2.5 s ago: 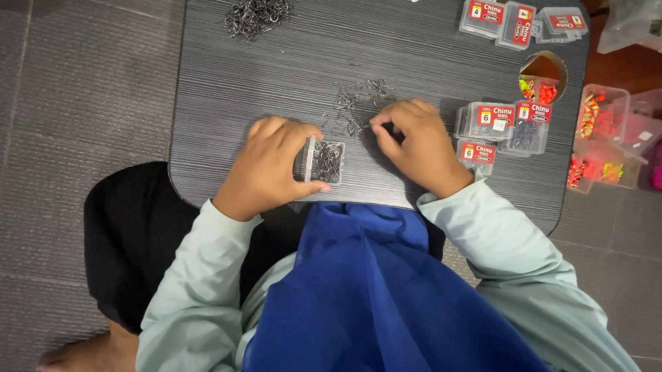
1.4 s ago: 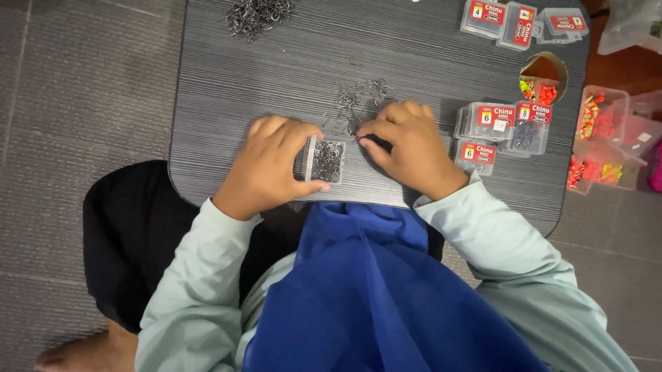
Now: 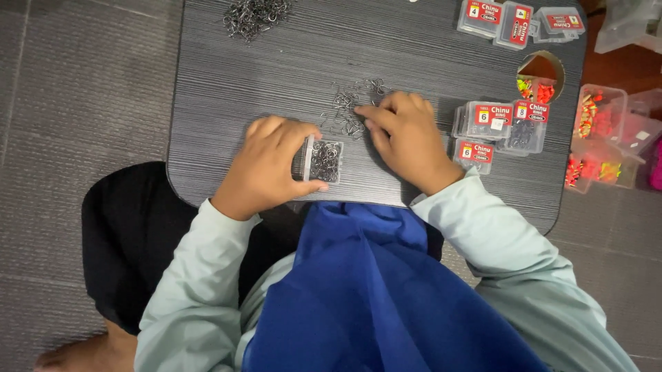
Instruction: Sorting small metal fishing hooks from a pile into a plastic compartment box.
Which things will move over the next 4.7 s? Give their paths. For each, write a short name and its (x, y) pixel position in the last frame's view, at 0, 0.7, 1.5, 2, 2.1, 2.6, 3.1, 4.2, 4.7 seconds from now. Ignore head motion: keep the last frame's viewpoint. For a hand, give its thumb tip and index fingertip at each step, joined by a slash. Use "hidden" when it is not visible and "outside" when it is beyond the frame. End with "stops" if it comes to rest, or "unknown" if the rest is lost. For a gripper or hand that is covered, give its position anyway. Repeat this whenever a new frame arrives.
right hand: (368, 124)/(361, 114) (370, 120)/(372, 117) (366, 140)/(369, 135) (366, 136)/(372, 133) (357, 143)/(363, 139) (356, 125)/(359, 118) (370, 121)/(368, 117) (374, 119)/(372, 113) (371, 123)/(370, 119)

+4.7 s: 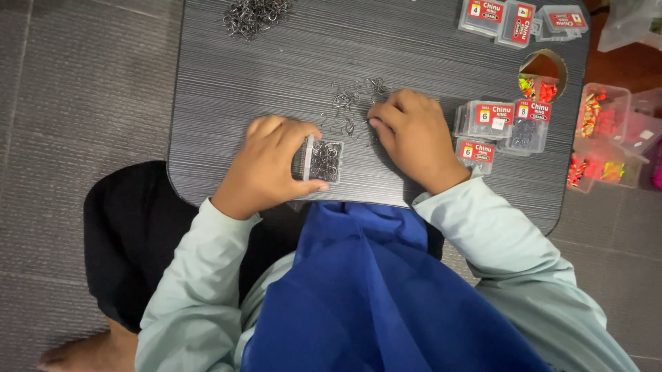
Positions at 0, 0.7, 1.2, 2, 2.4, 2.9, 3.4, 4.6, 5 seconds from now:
small metal fishing hook: (368, 143) (368, 143) (368, 143) (340, 151) (342, 151) (343, 155) (339, 156) hidden hidden
right hand: (372, 123)/(371, 119) (380, 129)/(378, 124) (376, 147)/(377, 141) (347, 150)/(348, 149) (345, 160)/(348, 146) (346, 156)/(352, 152) (346, 156)/(350, 154) (371, 128)/(358, 121) (363, 134)/(361, 125)

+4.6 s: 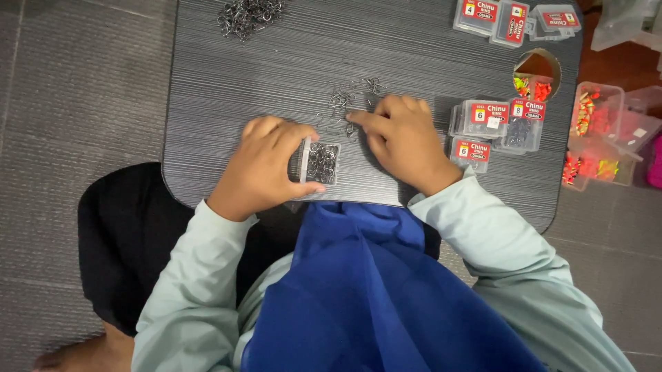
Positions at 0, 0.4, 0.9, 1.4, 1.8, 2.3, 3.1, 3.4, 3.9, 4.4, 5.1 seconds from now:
small metal fishing hook: hidden hidden hidden hidden (357, 127) (346, 135) hidden hidden hidden hidden hidden
right hand: (367, 128)/(355, 122) (359, 134)/(358, 125) (347, 139)/(350, 129) (348, 137)/(349, 126) (364, 131)/(362, 123) (353, 139)/(354, 135) (366, 123)/(370, 122) (349, 141)/(352, 137) (344, 137)/(348, 131) (353, 132)/(355, 126) (357, 135)/(359, 128)

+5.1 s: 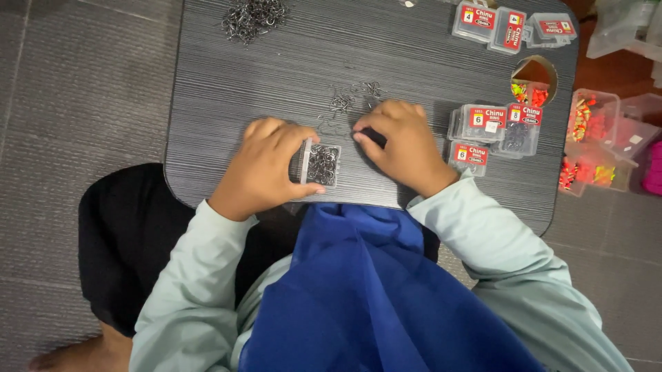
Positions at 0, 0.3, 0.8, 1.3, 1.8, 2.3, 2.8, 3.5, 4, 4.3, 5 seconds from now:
small metal fishing hook: hidden hidden hidden hidden (353, 126) (343, 139) hidden hidden hidden hidden hidden
right hand: (356, 137)/(358, 131) (361, 133)/(364, 129) (361, 131)/(365, 129) (369, 120)/(365, 115) (355, 132)/(357, 127) (349, 141)/(351, 138) (368, 122)/(359, 115) (374, 121)/(356, 109) (367, 133)/(365, 123) (370, 141)/(372, 130) (369, 121)/(364, 112)

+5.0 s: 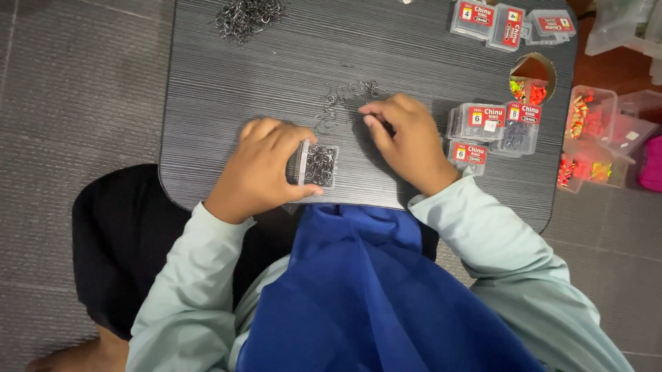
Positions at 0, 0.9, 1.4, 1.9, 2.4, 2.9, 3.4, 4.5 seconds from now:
right hand: (367, 120)/(362, 112) (353, 131)/(354, 128) (354, 121)/(349, 115) (349, 128)/(352, 123) (349, 136)/(341, 129) (360, 116)/(357, 109) (361, 127)/(365, 120) (374, 123)/(375, 117)

